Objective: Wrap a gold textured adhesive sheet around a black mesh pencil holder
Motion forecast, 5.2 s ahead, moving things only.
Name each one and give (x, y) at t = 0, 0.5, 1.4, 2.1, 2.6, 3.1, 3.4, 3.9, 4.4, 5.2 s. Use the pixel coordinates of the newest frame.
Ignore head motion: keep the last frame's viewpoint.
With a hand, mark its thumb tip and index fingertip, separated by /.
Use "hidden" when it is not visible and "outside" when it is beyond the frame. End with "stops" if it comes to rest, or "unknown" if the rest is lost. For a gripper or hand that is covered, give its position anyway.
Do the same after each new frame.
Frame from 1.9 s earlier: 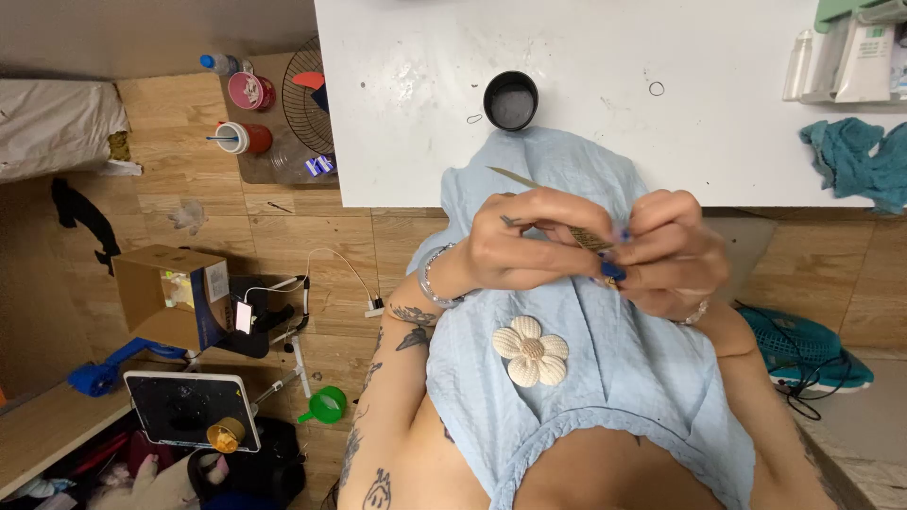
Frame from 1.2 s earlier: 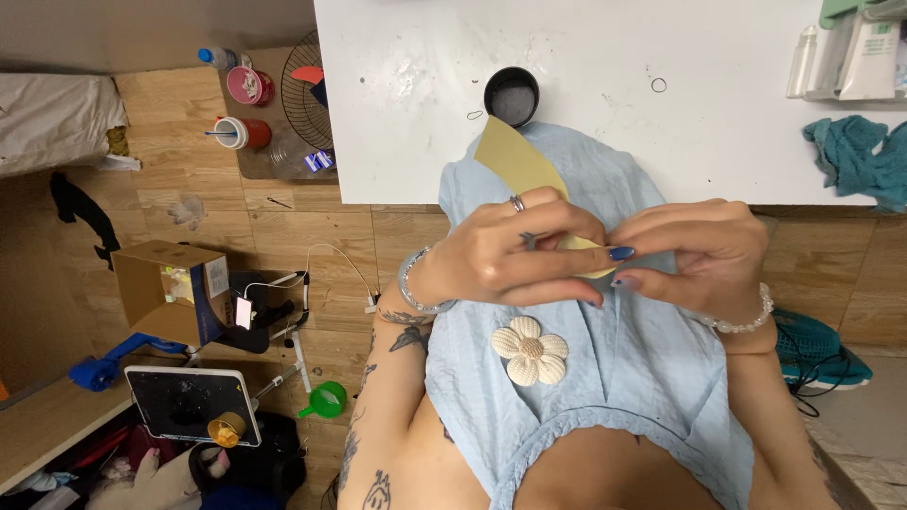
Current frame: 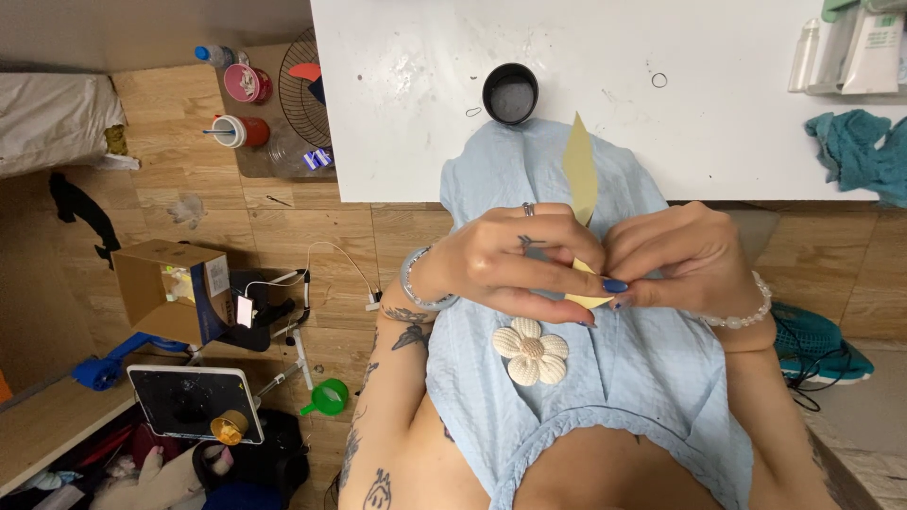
gold adhesive sheet with yellow backing: (582, 201) (586, 206) (590, 210) (614, 206) (624, 245) (639, 290) (624, 291) (611, 307) (614, 307) (631, 294)
left hand: (591, 318)/(603, 287) (588, 321)/(602, 293) (589, 321)/(597, 289) (612, 307)/(624, 275) (601, 288)/(619, 263) (600, 277)/(605, 244) (601, 262)/(602, 247) (597, 280)/(604, 263) (605, 301)/(604, 269) (598, 265)/(606, 255)
right hand: (612, 301)/(609, 290) (607, 304)/(612, 297) (604, 316)/(608, 299) (630, 291)/(645, 280) (633, 270)/(655, 239) (634, 237)/(654, 238) (634, 251)/(652, 247) (640, 278)/(653, 275) (643, 268)/(663, 271) (635, 252)/(654, 258)

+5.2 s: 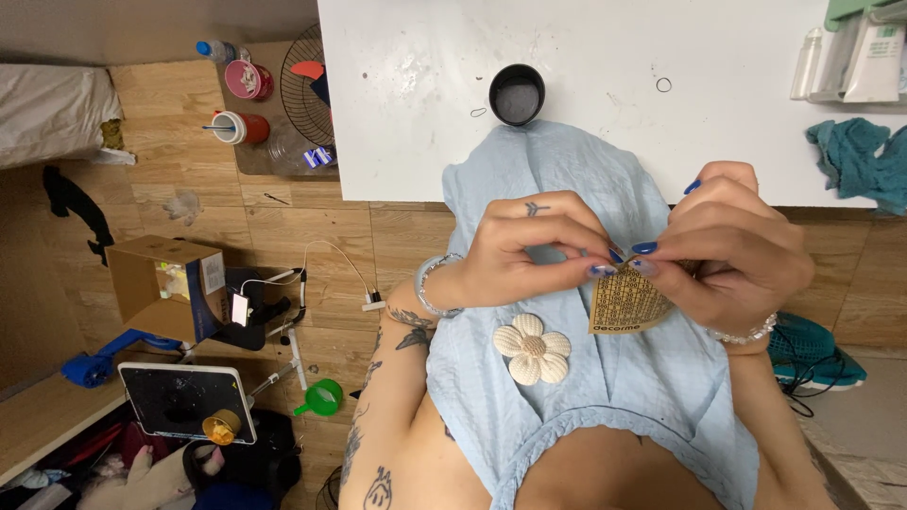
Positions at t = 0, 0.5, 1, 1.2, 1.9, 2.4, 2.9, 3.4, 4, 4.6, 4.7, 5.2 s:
gold adhesive sheet with yellow backing: (633, 295) (633, 178) (612, 155) (612, 147) (632, 141) (609, 142) (620, 176) (612, 239) (644, 205) (647, 203) (646, 195) (639, 198)
left hand: (602, 265)/(610, 256) (587, 197)/(591, 197) (600, 209)/(605, 210) (603, 209)/(606, 209) (608, 198)/(609, 197) (608, 200)/(610, 202) (598, 191)/(606, 203) (609, 199)/(621, 214) (632, 182)/(650, 190) (618, 199)/(611, 201) (630, 208)/(612, 187) (620, 172)/(617, 168)
right hand: (638, 253)/(657, 259) (620, 227)/(643, 228) (608, 219)/(622, 214) (613, 218)/(625, 213) (632, 195)/(633, 201) (628, 198)/(635, 211) (681, 211)/(682, 214) (642, 239)/(634, 232) (703, 172)/(714, 169) (695, 128)/(705, 126) (689, 130)/(701, 132) (679, 128)/(690, 127)

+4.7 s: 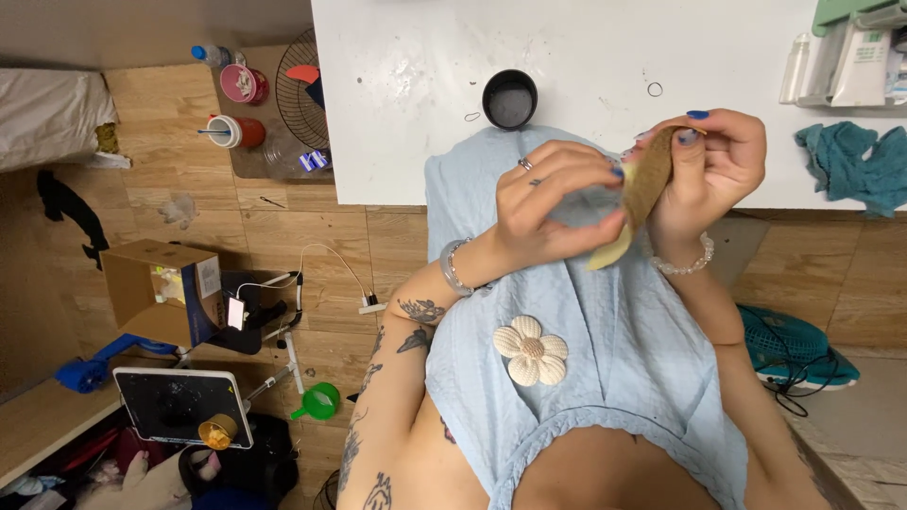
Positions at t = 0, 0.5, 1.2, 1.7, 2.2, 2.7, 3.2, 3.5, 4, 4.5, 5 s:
gold adhesive sheet with yellow backing: (645, 191) (637, 195) (691, 175) (651, 171) (646, 109) (726, 88) (752, 120) (766, 126) stops
black mesh pencil holder: (509, 99) (509, 99) (509, 99) (509, 99) (509, 99) (512, 91) (530, 89) (552, 173) (520, 208) (538, 185) (526, 136)
left hand: (629, 204)/(611, 182) (618, 168)/(616, 164) (638, 189)/(656, 197) (667, 252)/(644, 161) (586, 177)/(540, 87) (519, 124)/(496, 64) (498, 126)/(513, 44) (511, 213)/(601, 125) (480, 244)/(599, 155) (471, 188)/(609, 105) (461, 131)/(559, 36)
right hand: (687, 126)/(699, 128) (677, 125)/(688, 124) (738, 115)/(734, 77) (682, 148)/(789, 89) (671, 112)/(682, 99) (749, 84)/(773, 103) (774, 123)/(791, 132) (792, 130)/(807, 131) (795, 133)/(813, 152) (795, 136)/(816, 156) (792, 140)/(818, 125)

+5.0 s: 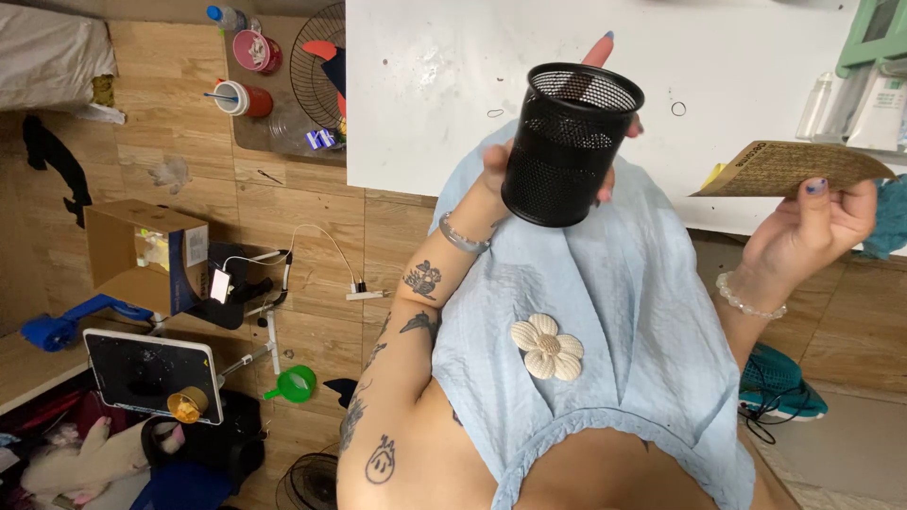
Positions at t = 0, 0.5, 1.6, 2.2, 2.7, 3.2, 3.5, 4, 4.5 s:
gold adhesive sheet with yellow backing: (787, 169) (755, 207) (673, 199) (673, 197) (671, 198) (668, 203) (659, 209) stops
black mesh pencil holder: (570, 144) (607, 131) (625, 132) (623, 132) (623, 136) (629, 144) (633, 146) stops
left hand: (504, 132)/(607, 50) (583, 134)/(579, 64) (586, 142)/(579, 75) (588, 141)/(584, 75) (612, 164)/(586, 78) (617, 179)/(589, 88) (622, 185)/(593, 94) stops
right hand: (811, 179)/(837, 168) (787, 201)/(831, 175) (674, 173)/(699, 127) (674, 170)/(700, 123) (672, 168)/(700, 126) (669, 175)/(668, 164) (684, 175)/(650, 168) (688, 173)/(656, 164) (679, 172)/(656, 159)

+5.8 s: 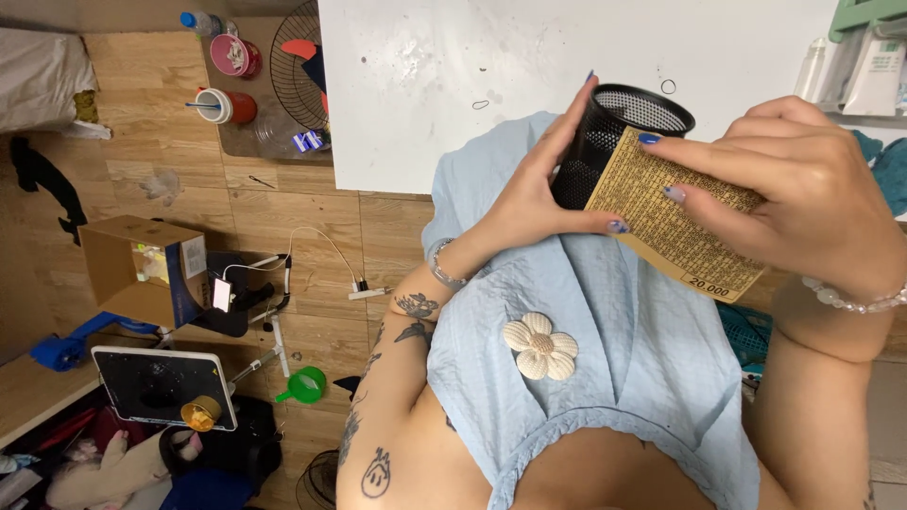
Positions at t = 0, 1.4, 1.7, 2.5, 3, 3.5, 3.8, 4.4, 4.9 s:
gold adhesive sheet with yellow backing: (675, 215) (647, 204) (649, 191) (643, 192) (638, 182) (647, 175) (611, 196) (604, 232) (607, 239)
black mesh pencil holder: (619, 147) (619, 156) (612, 151) (612, 149) (603, 151) (608, 140) (602, 130) (613, 168) (617, 172)
left hand: (622, 222)/(589, 83) (629, 232)/(579, 95) (623, 215)/(569, 91) (626, 217)/(571, 89) (620, 217)/(567, 92) (598, 208)/(564, 90) (538, 145)/(561, 100) (555, 148)/(575, 135) (566, 161)/(578, 141)
right hand: (671, 183)/(654, 149) (625, 163)/(653, 160) (600, 187)/(640, 160) (604, 159)/(638, 163) (586, 190)/(633, 140) (660, 88)/(670, 107) (651, 138)/(680, 106) (595, 184)/(598, 148) (584, 196)/(606, 159)

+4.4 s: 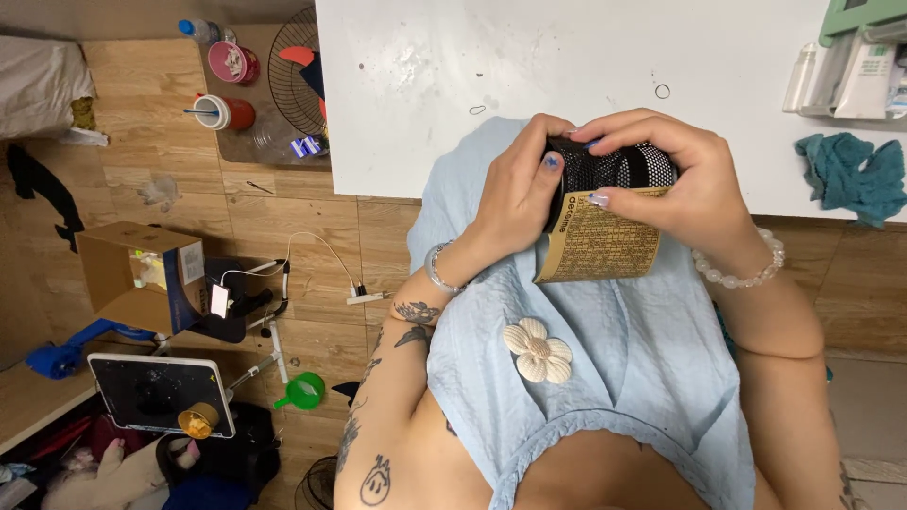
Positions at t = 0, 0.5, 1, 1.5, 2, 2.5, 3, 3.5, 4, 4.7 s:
gold adhesive sheet with yellow backing: (604, 237) (606, 243) (607, 243) (606, 243) (606, 247) (604, 247) (615, 236) (622, 212) (630, 198) (643, 216)
black mesh pencil holder: (612, 173) (616, 177) (615, 175) (614, 176) (612, 180) (611, 181) (625, 171) (621, 150) (610, 142) (612, 159)
left hand: (554, 154)/(574, 141) (565, 167)/(577, 146) (562, 162)/(579, 141) (561, 164)/(577, 142) (563, 161)/(579, 148) (562, 162)/(582, 148) (587, 200)/(592, 131) (603, 212)/(578, 115) (598, 211)/(550, 126) (626, 236)/(575, 83)
right hand: (595, 189)/(597, 154) (584, 201)/(605, 164) (582, 203)/(602, 163) (584, 195)/(605, 170) (581, 212)/(605, 170) (573, 230)/(604, 171) (621, 216)/(635, 133) (656, 195)/(683, 190) (680, 176)/(670, 161) (618, 192)/(620, 175)

